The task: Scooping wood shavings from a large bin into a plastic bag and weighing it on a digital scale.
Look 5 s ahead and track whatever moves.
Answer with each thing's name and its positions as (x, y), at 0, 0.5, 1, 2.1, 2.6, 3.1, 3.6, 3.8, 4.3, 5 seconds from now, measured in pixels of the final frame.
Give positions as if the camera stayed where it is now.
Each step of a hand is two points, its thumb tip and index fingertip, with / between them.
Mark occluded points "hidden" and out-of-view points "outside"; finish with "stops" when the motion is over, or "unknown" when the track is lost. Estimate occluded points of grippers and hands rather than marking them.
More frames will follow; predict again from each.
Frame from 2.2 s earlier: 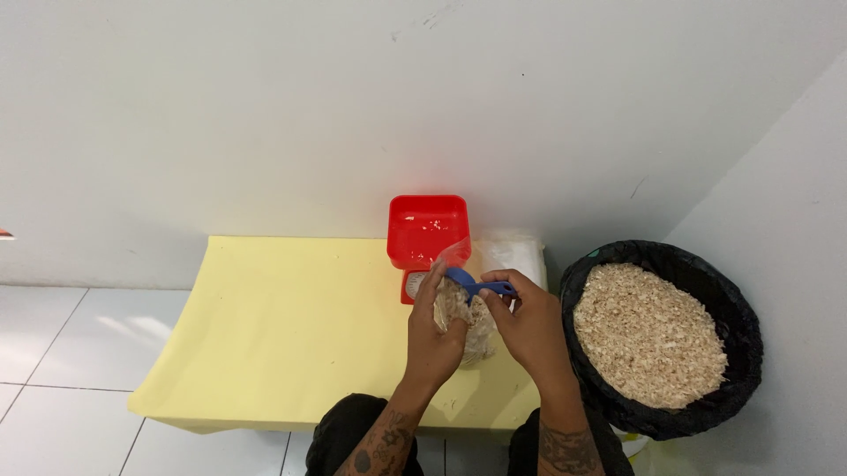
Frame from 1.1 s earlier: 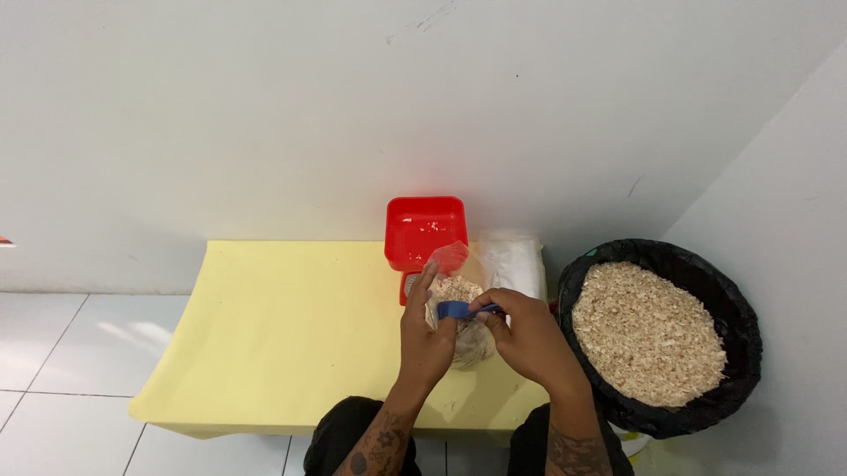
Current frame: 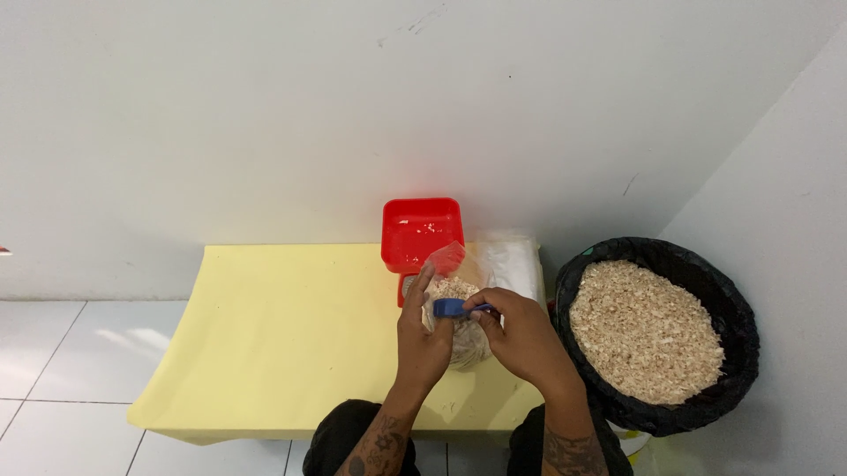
blue plastic measuring scoop: (458, 308) (458, 309) (481, 274) (606, 265) (674, 280) (624, 268) (593, 257) (591, 267) (628, 285) (641, 281)
left hand: (445, 325)/(433, 264) (442, 325)/(432, 264) (444, 305)/(427, 264) (554, 386)/(545, 349) (570, 336)/(551, 290) (563, 313)/(550, 277) (561, 322)/(548, 283) stops
right hand: (480, 313)/(467, 310) (479, 317)/(467, 312) (502, 286)/(494, 277) (648, 281)/(647, 271) (685, 286)/(685, 272) (664, 269)/(651, 270) (630, 266)/(626, 267) (624, 269)/(619, 268) (660, 282)/(658, 287) (687, 295)/(678, 297)

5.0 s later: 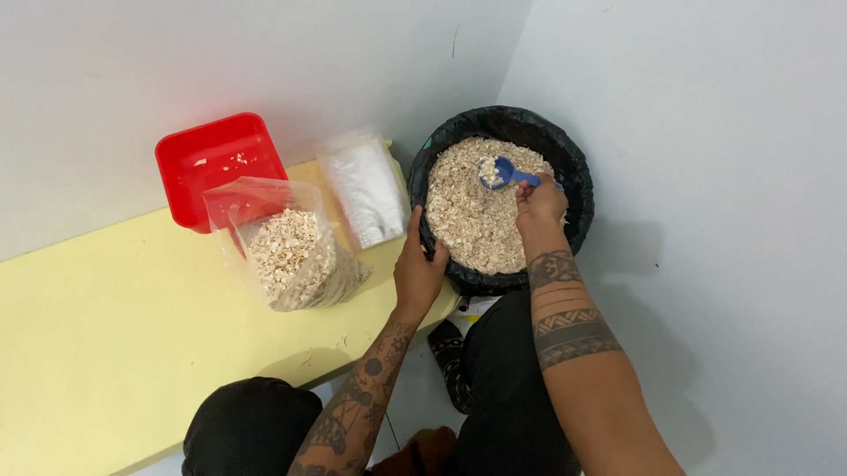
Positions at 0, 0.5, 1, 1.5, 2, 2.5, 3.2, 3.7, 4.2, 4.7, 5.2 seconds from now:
blue plastic measuring scoop: (507, 175) (482, 196) (499, 189) (505, 189) (500, 190) (503, 185) (442, 178) (350, 209) (329, 235) (318, 247) (291, 250)
left hand: (439, 243)/(417, 208) (439, 244)/(417, 209) (439, 243)/(416, 208) (444, 244)/(420, 205) (431, 253)/(406, 213) (362, 239)/(351, 182) (274, 284)/(264, 246) (273, 304)/(250, 239) (286, 292)/(248, 228) (300, 285)/(263, 217) (298, 298)/(261, 224)
right hand: (547, 175)/(541, 179) (506, 177)/(495, 182) (540, 180)/(535, 183) (544, 180)/(543, 187) (550, 179)/(532, 179) (555, 184)/(541, 178) (496, 181)/(484, 181) (415, 202)/(399, 200) (377, 217)/(365, 216) (343, 236)/(337, 231) (302, 263)/(296, 253)

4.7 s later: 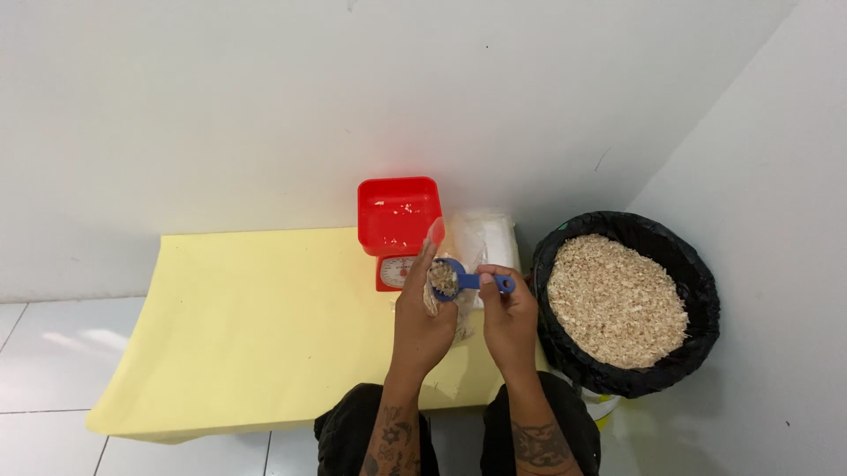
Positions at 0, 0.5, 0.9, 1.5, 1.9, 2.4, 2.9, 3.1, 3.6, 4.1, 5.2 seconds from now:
blue plastic measuring scoop: (462, 280) (447, 277) (461, 267) (448, 272) (447, 277) (446, 272) (450, 269) (445, 273) (458, 261) (486, 251) (641, 277)
left hand: (447, 309)/(434, 245) (438, 318)/(430, 250) (432, 318)/(424, 250) (432, 316)/(421, 250) (431, 317)/(420, 250) (430, 315)/(421, 251) (431, 311)/(420, 249) (429, 308)/(418, 249) (436, 298)/(415, 249) (478, 320)/(438, 268) (558, 311)/(550, 289)
right hand: (488, 278)/(479, 272) (453, 291)/(448, 281) (470, 279)/(462, 271) (466, 285)/(454, 281) (459, 289)/(447, 286) (465, 282)/(453, 279) (473, 280)/(462, 274) (465, 285)/(455, 281) (483, 278)/(477, 266) (530, 265)/(524, 258) (682, 287)/(665, 275)

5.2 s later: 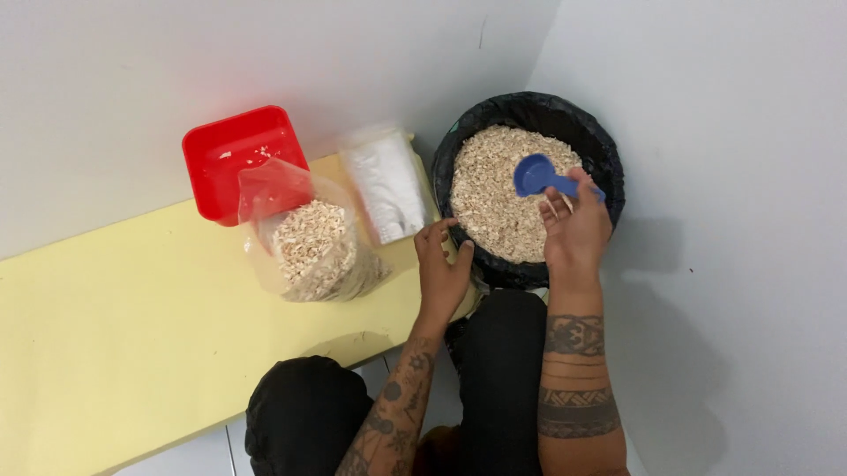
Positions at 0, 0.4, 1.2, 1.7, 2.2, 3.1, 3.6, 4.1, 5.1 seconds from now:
blue plastic measuring scoop: (548, 180) (530, 219) (506, 216) (526, 198) (522, 192) (513, 200) (505, 207) (492, 201) (386, 168)
left hand: (469, 242)/(457, 219) (455, 238)/(447, 215) (456, 251)/(451, 225) (453, 251)/(448, 228) (453, 252)/(448, 227) (455, 252)/(451, 233) (407, 264)/(422, 253) (395, 320)/(403, 273) (254, 237)/(250, 213)
right hand: (589, 180)/(571, 171) (544, 198)/(535, 202) (531, 202)/(518, 200) (575, 197)/(560, 192) (569, 196)/(557, 192) (560, 203)/(549, 200) (549, 215)/(539, 210) (536, 208)/(531, 204) (442, 163)/(432, 159)

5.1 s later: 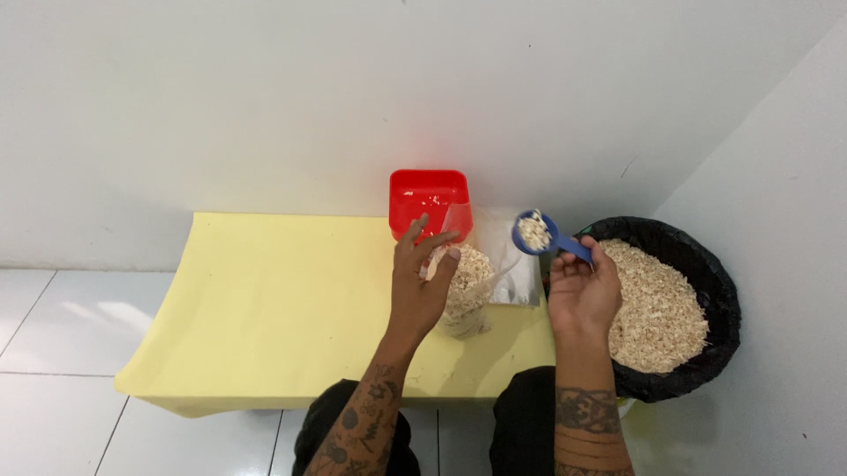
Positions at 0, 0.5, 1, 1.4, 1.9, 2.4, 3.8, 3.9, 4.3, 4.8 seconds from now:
blue plastic measuring scoop: (547, 238) (520, 222) (495, 252) (482, 254) (469, 254) (468, 254) (480, 244) (480, 240) (502, 236) (548, 234)
left hand: (457, 255)/(457, 236) (455, 272)/(444, 224) (468, 275)/(447, 217) (457, 252)/(449, 218) (449, 251)/(449, 221) (449, 250)/(448, 222) (450, 275)/(448, 219) (450, 273)/(450, 222) (456, 267)/(446, 245) (534, 319)/(541, 301)
right hand: (600, 249)/(588, 243) (573, 221)/(560, 216) (533, 237)/(518, 235) (495, 245)/(486, 242) (475, 263)/(466, 258) (478, 264)/(470, 260) (492, 253)/(488, 245) (492, 250)/(488, 243) (525, 240)/(522, 232) (595, 244)/(588, 237)

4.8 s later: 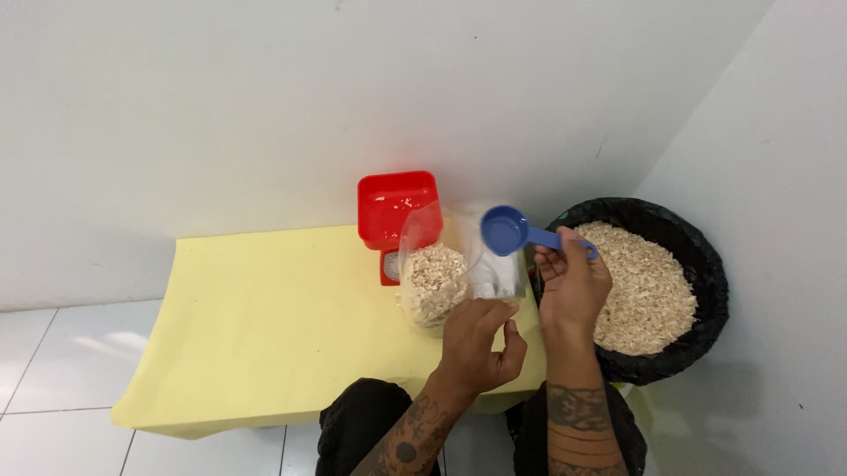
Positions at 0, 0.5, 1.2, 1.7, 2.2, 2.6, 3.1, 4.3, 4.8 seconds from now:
blue plastic measuring scoop: (523, 233) (624, 258) (617, 248) (616, 236) (602, 250) (644, 245) (649, 264) (462, 201) (426, 268)
left hand: (511, 322)/(513, 304) (524, 315)/(524, 298) (546, 327)/(543, 288) (567, 320)/(553, 275) (566, 318)/(547, 264) (567, 325)/(545, 272) (562, 339)/(548, 282) (414, 272)/(407, 251) (413, 291)/(394, 237)
right hand: (571, 238)/(564, 231) (675, 260)/(661, 258) (629, 264)/(626, 251) (619, 255)/(620, 239) (611, 265)/(604, 253) (667, 266)/(682, 250) (673, 279)/(671, 276) (475, 213)/(480, 201) (441, 272)/(439, 267)

